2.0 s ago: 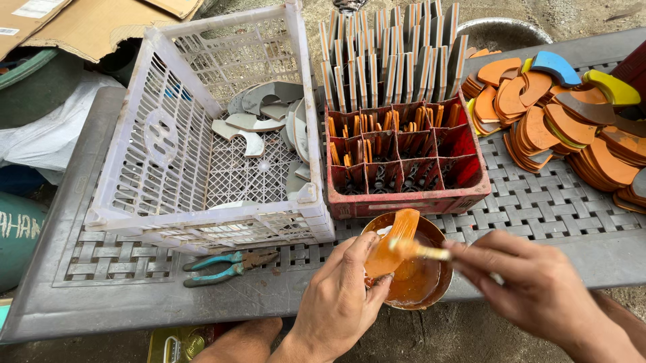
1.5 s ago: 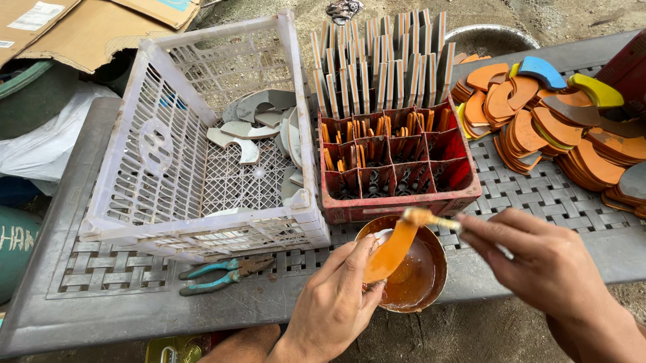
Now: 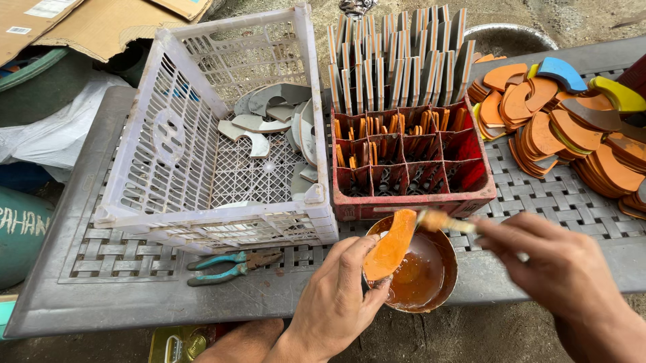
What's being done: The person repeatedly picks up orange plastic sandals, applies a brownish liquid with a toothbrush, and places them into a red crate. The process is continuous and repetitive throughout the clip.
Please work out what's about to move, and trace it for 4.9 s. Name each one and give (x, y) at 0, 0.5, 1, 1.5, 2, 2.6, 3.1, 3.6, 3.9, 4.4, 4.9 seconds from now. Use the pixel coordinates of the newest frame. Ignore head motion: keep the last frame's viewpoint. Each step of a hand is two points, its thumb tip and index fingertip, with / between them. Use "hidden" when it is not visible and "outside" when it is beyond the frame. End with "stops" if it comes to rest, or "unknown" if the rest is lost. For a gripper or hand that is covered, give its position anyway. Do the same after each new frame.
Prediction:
toothbrush: (462, 227) (471, 307) (498, 300) (438, 269) (460, 234) (431, 285) (463, 232) (432, 254) (457, 234) (450, 245) (449, 262)
curved orange sandal pieces: (393, 245) (413, 274) (401, 260) (400, 262) (407, 277) (406, 274) (401, 270) (396, 244) (396, 243) (407, 254) (410, 254)
left hand: (390, 284)/(371, 236) (396, 298)/(391, 231) (407, 284)/(419, 255) (384, 275)/(418, 275) (391, 288)/(423, 291) (388, 292)/(421, 292) (394, 289)/(412, 279) (386, 275)/(372, 237) (379, 271)/(370, 236) (383, 273)/(386, 243) (389, 278)/(387, 244)
right hand: (473, 257)/(466, 226) (444, 295)/(444, 258) (431, 295)/(451, 270) (462, 269)/(449, 258) (471, 253)/(470, 235) (457, 285)/(447, 259) (473, 252)/(471, 224) (447, 269)/(449, 250) (467, 254)/(467, 238) (467, 259)/(474, 243) (474, 257)/(474, 237)

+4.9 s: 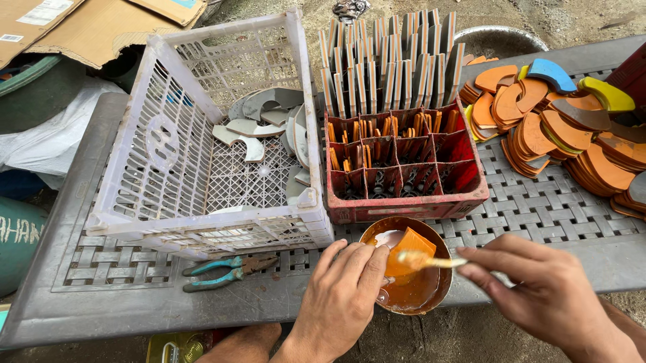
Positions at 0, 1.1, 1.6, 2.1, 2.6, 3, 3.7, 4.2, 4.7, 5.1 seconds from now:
toothbrush: (444, 262) (458, 263) (496, 258) (500, 181) (392, 97) (372, 145) (377, 122) (526, 60) (531, 124) (564, 124)
curved orange sandal pieces: (406, 255) (377, 253) (379, 261) (367, 216) (381, 153) (384, 153) (390, 153) stops
left hand: (385, 280)/(382, 245) (378, 273)/(390, 254) (380, 274)/(394, 249) (412, 303)/(413, 278) (432, 347)/(440, 331) (428, 351)/(435, 330) (428, 352)/(434, 332) (427, 356)/(437, 338) (435, 355)/(445, 349) (442, 341)/(455, 344)
right hand: (469, 257)/(468, 237) (406, 298)/(411, 277) (421, 277)/(424, 255) (414, 205)/(415, 190) (391, 143)/(394, 136) (396, 155)/(408, 152) (397, 144)/(403, 136) (506, 110)/(526, 103) (522, 150)/(547, 146) (541, 160)/(562, 163)

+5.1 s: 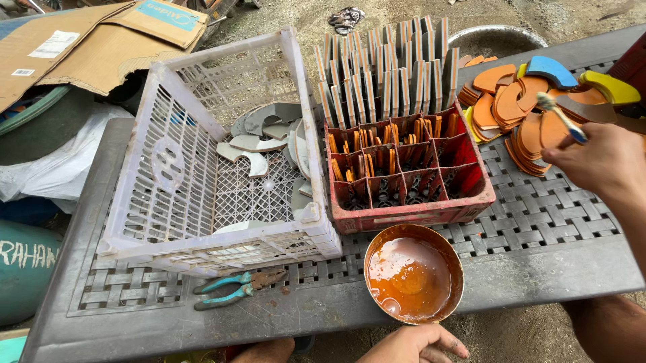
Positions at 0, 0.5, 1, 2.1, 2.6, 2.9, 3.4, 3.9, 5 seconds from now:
toothbrush: (563, 118) (480, 266) (535, 234) (488, 264) (414, 252) (420, 285) (455, 249) (427, 329) (449, 226)
curved orange sandal pieces: hidden (428, 280) (422, 282) (455, 302) (367, 248) (365, 256) (366, 255) (374, 249) (386, 265)
left hand: (451, 347)/(464, 349) (430, 299)/(440, 290) (425, 297)/(427, 280) (456, 348)/(447, 321) (373, 295)/(359, 271) (371, 302)/(358, 279) (373, 301)/(359, 277) (379, 297)/(367, 276) (373, 294)/(380, 262)
right hand: (542, 156)/(563, 158) (445, 302)/(449, 272) (490, 254)/(487, 265) (464, 293)/(445, 246) (448, 275)/(425, 242) (448, 291)/(429, 287) (488, 286)/(474, 266) (455, 343)/(443, 331) (460, 258)/(452, 233)

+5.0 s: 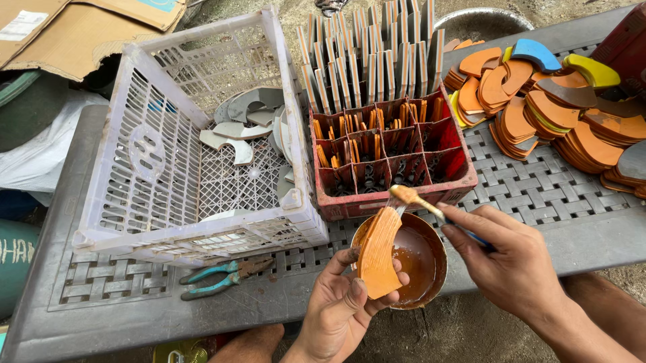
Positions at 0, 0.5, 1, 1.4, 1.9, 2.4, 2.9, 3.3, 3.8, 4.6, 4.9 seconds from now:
toothbrush: (439, 213) (429, 248) (434, 235) (421, 248) (435, 231) (438, 225) (405, 270) (466, 260) (476, 268) (428, 270) (433, 285)
curved orange sandal pieces: (376, 253) (374, 253) (381, 250) (377, 246) (382, 252) (382, 252) (384, 250) (395, 271) (406, 261) (403, 296) (398, 294)
left hand: (364, 281)/(371, 250) (358, 280)/(366, 246) (386, 290)/(355, 251) (378, 284)/(358, 249) (379, 288)/(361, 252) (379, 290)/(357, 247) (382, 289)/(356, 250) (380, 304)/(373, 257) (388, 287)/(333, 216) (394, 313)/(426, 292) (380, 318)/(423, 285)
right hand: (450, 245)/(442, 220) (439, 252)/(429, 225) (465, 257)/(455, 232) (456, 269)/(438, 241) (459, 245)/(451, 224) (457, 251)/(448, 226) (442, 289)/(419, 259) (462, 282)/(457, 220) (442, 285)/(455, 284) (455, 271)/(445, 262) (455, 279)/(440, 258)

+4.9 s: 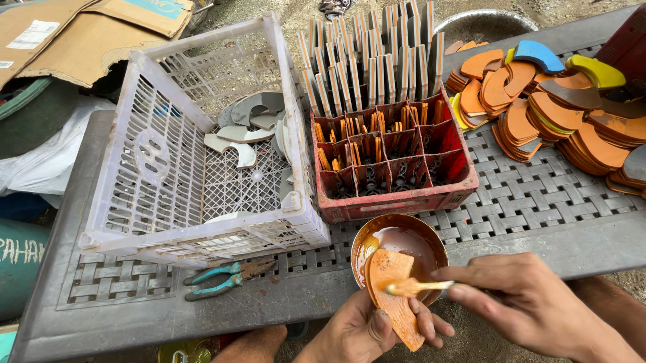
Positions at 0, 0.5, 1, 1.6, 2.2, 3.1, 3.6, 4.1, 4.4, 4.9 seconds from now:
toothbrush: (432, 286) (438, 244) (435, 240) (415, 256) (432, 231) (445, 227) (419, 275) (476, 204) (462, 257) (454, 267)
curved orange sandal pieces: (395, 296) (401, 305) (397, 301) (384, 250) (389, 260) (388, 262) (387, 260) (394, 275) (378, 263) (362, 282)
left hand: (376, 320)/(421, 287) (382, 324)/(428, 312) (382, 314)/(419, 316) (383, 279)/(364, 253) (387, 291)/(372, 256) (386, 293)/(369, 258) (385, 292)/(364, 260) (385, 307)/(372, 269) (378, 283)/(397, 255) (353, 303)/(379, 264)
right hand: (454, 280)/(439, 259) (463, 262)/(456, 234) (456, 258)/(451, 227) (436, 277)/(429, 249) (454, 250)/(453, 233) (459, 250)/(455, 227) (444, 275)/(435, 257) (470, 234)/(480, 206) (419, 306)/(436, 276) (410, 317)/(414, 280)

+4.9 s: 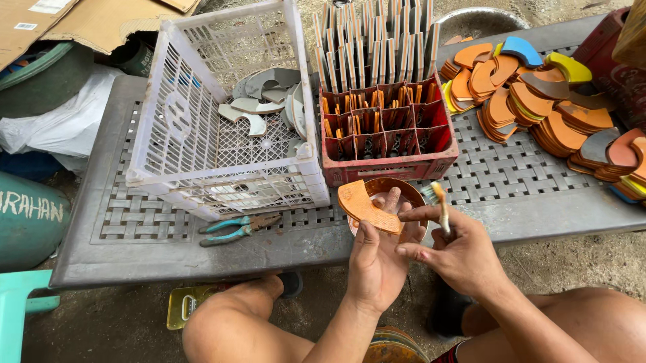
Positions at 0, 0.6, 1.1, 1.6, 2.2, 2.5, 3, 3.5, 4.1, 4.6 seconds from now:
toothbrush: (443, 210) (468, 190) (470, 112) (386, 61) (366, 111) (368, 114) (364, 108) (364, 105) (505, 59) (509, 88)
curved orange sandal pieces: (367, 209) (375, 192) (389, 136) (376, 109) hidden hidden hidden hidden (382, 112) (382, 112)
left hand: (360, 221)/(382, 198) (372, 199)/(395, 171) (415, 223)/(421, 191) (386, 263)/(401, 243) (389, 256)/(397, 236) (390, 257)/(395, 237) (391, 258)/(397, 236) (390, 259)/(398, 237) (384, 282)/(375, 245) (390, 292)/(383, 253)
right hand: (403, 250)/(408, 221) (410, 209)/(412, 195) (409, 137)/(411, 125) (381, 93)/(384, 86) (377, 122)/(380, 110) (378, 125)/(381, 114) (387, 120)/(381, 107) (382, 114)/(379, 109) (489, 84)/(496, 79) (500, 114)/(524, 106)

